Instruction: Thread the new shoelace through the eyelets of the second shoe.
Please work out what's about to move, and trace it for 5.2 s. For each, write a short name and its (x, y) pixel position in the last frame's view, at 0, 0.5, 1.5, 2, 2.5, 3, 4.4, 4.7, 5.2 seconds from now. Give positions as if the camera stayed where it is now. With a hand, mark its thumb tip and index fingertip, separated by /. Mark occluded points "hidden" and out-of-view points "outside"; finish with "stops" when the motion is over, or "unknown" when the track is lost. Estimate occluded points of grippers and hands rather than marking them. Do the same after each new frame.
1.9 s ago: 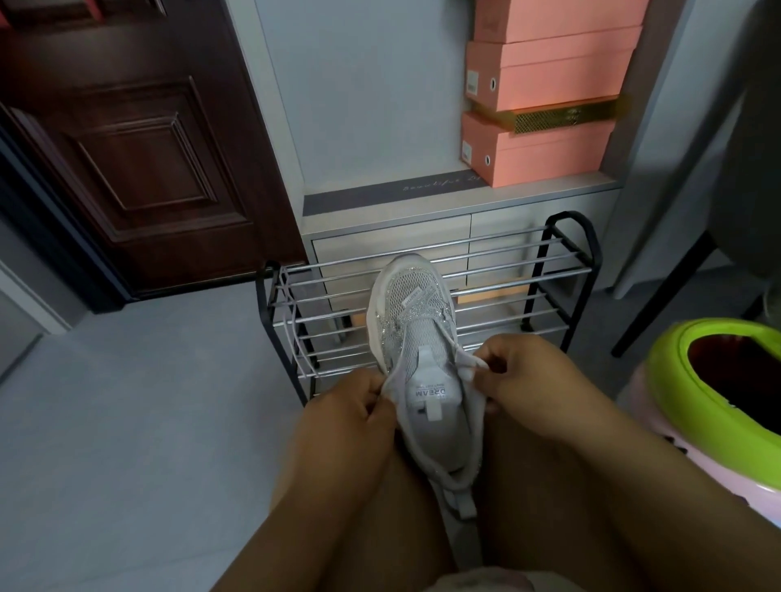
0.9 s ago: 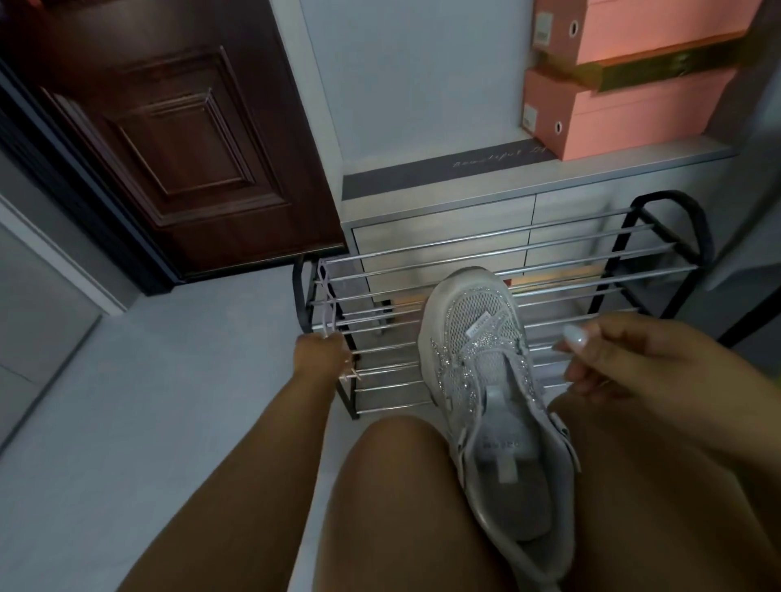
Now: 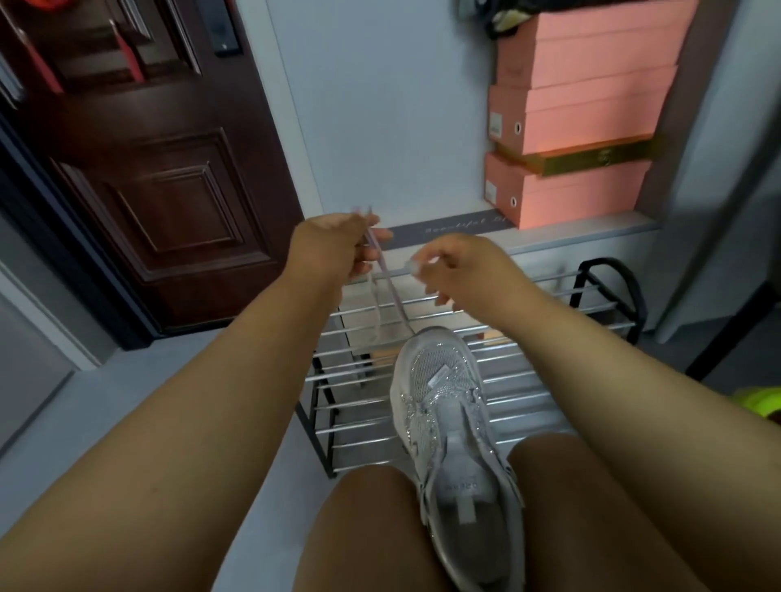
white sparkly sneaker: (453, 447) (453, 447) (462, 451) (465, 453) (466, 454) (469, 455) stops
pale lilac shoelace: (379, 256) (437, 235) (501, 367) (500, 367) (493, 371) (482, 370) (479, 385) (459, 385) (477, 404)
left hand: (365, 212)/(379, 222) (433, 216)/(438, 226) (449, 377)/(458, 395) (484, 415)/(470, 407) (483, 419)/(469, 407) (485, 421)/(475, 408) (448, 375)/(477, 401) (452, 368)/(479, 401) (474, 415)/(484, 416)
right hand: (407, 264)/(413, 267) (437, 251)/(440, 272) (482, 382)/(488, 373) (483, 386)/(478, 384) (495, 384)/(494, 398) (499, 378)/(487, 371) (492, 394)/(473, 384) (457, 456)/(459, 380) (507, 421)/(478, 393)

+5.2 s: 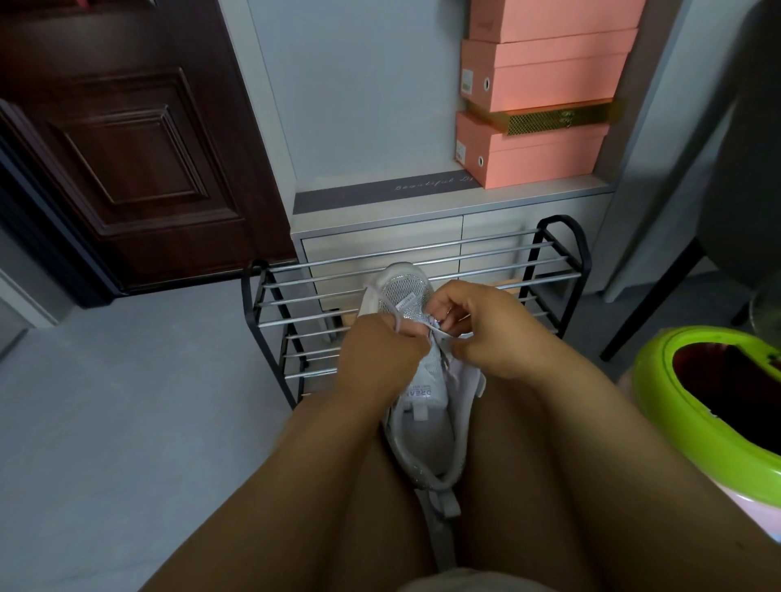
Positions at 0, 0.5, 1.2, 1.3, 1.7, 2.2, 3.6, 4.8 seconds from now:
white sparkly sneaker: (421, 373) (440, 376) (421, 375) (424, 373) (418, 373) (415, 372) (400, 378) (405, 381)
pale lilac shoelace: (425, 322) (425, 319) (418, 318) (425, 319) (408, 284) (345, 324) (376, 324) (382, 331)
left hand: (424, 338)/(432, 337) (424, 326)/(425, 337) (422, 356)/(424, 352) (423, 363)/(422, 355) (399, 313)/(412, 316) (347, 282)/(369, 295) (374, 322)/(382, 318) (392, 359)/(378, 334)
right hand: (452, 342)/(427, 317) (461, 342)/(431, 319) (452, 341)/(428, 317) (455, 342)/(432, 319) (446, 332)/(437, 314) (440, 340)/(416, 348) (387, 368)/(391, 365) (400, 333)/(380, 342)

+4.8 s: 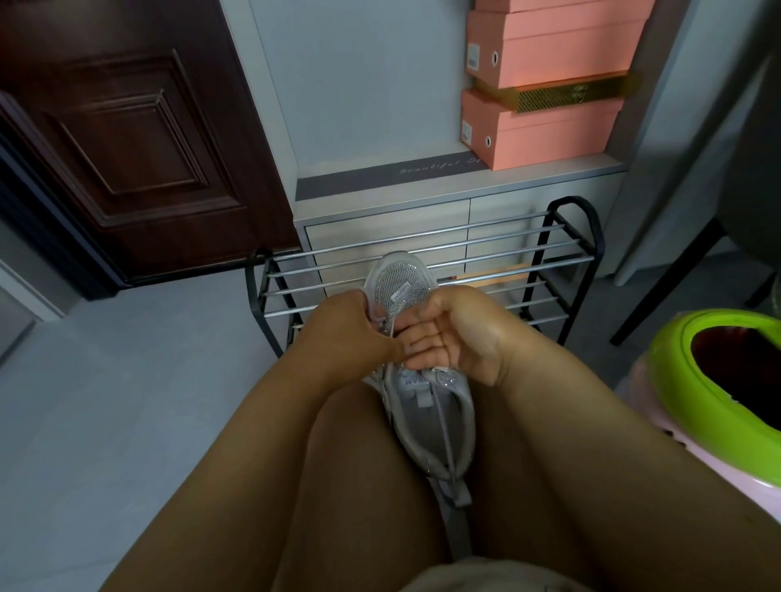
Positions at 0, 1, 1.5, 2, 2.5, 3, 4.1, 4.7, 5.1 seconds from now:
white sparkly sneaker: (417, 371) (421, 364) (416, 365) (412, 367) (419, 366) (417, 362) (419, 361) (422, 364) (442, 365)
pale lilac shoelace: (393, 320) (406, 337) (408, 338) (421, 406) (413, 367) (410, 324) (376, 253) (373, 351) (435, 321)
left hand: (403, 349)/(389, 323) (392, 350)/(400, 320) (384, 350)/(395, 318) (382, 348)/(393, 318) (390, 343)/(393, 316) (373, 293)/(370, 307) (384, 158)/(396, 180) (347, 315)/(319, 345) (438, 329)/(422, 337)
right hand: (412, 322)/(391, 332) (406, 377)/(417, 382) (410, 358)/(414, 355) (428, 444)/(437, 437) (430, 327)/(456, 347) (440, 305)/(449, 304) (438, 236)/(440, 236) (459, 343)/(452, 322) (466, 340)/(459, 321)

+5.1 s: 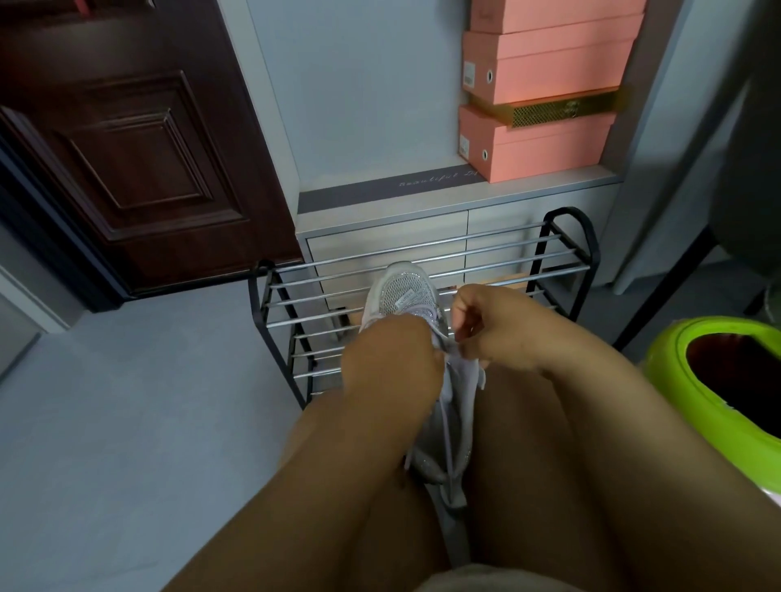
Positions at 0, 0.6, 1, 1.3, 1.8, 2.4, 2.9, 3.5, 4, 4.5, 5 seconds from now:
white sparkly sneaker: (439, 372) (419, 372) (427, 376) (433, 378) (429, 376) (415, 363) stops
pale lilac shoelace: (432, 330) (413, 349) (421, 349) (424, 351) (424, 365) (397, 254) (382, 246) (385, 232) (409, 246) (386, 227) (400, 254)
left hand: (435, 337)/(420, 345) (398, 360)/(405, 359) (442, 380)/(403, 370) (444, 380)/(408, 350) (419, 365)/(428, 389) (417, 288)/(427, 287) (392, 205)/(407, 217) (383, 213)/(394, 229) (394, 254)/(407, 262) (377, 180)/(389, 196) (399, 229)/(407, 253)
right hand: (462, 348)/(455, 329) (445, 372)/(416, 357) (451, 383)/(419, 353) (453, 375)/(414, 351) (433, 372)/(400, 343) (407, 243)/(386, 254) (392, 267)/(392, 286) (392, 266)/(384, 281) (395, 225)/(395, 241) (400, 252)/(383, 262) (390, 263)/(389, 271)

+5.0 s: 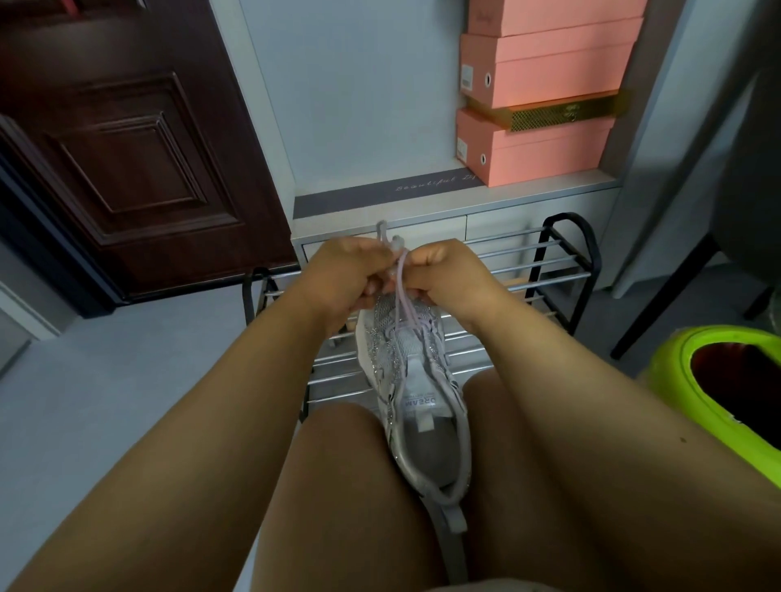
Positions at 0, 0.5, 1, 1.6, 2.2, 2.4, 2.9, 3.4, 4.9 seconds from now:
pale lilac shoelace: (399, 269) (401, 276) (401, 243) (341, 312) (369, 295) (349, 300) (359, 348) (358, 348) (376, 339)
left hand: (398, 241)/(405, 266) (377, 258)/(389, 240) (363, 248)/(359, 265) (332, 247)/(350, 269) (377, 332)/(382, 328) (368, 336)/(370, 350) (363, 356)/(362, 345) (367, 358)/(365, 347) (386, 349)/(389, 350)
right hand: (389, 276)/(387, 285) (404, 280)/(410, 290) (419, 233)/(428, 253) (421, 239)/(436, 246) (363, 282)/(368, 302) (364, 280)/(368, 304) (382, 373)/(399, 364) (384, 378)/(387, 366) (406, 357)/(396, 357)

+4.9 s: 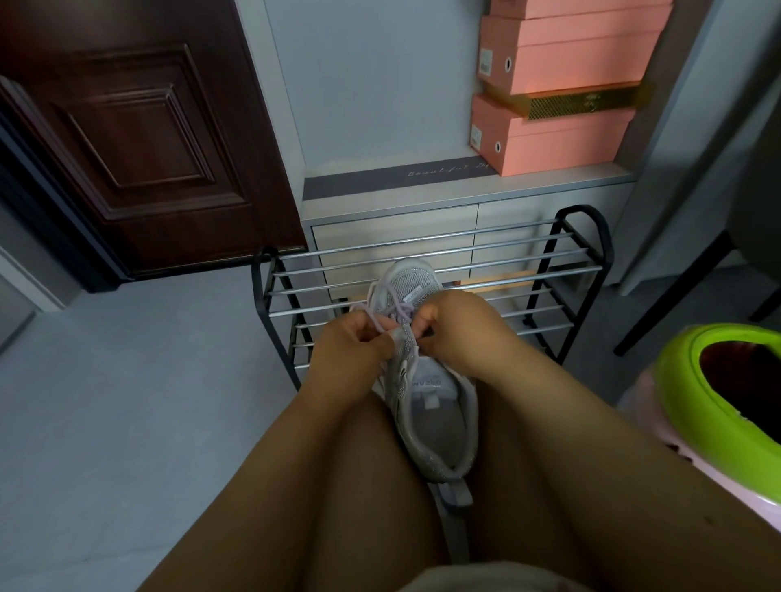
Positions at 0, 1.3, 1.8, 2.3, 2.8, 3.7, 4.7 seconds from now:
pale lilac shoelace: (388, 320) (396, 331) (394, 338) (389, 354) (397, 341) (435, 273) (413, 186)
left hand: (398, 330)/(402, 331) (378, 383)/(396, 334) (358, 328)/(354, 344) (353, 332)/(363, 355) (357, 323)/(361, 357) (437, 231)/(423, 279) (365, 109)/(380, 146)
right hand: (417, 339)/(407, 339) (413, 398)/(403, 400) unknown

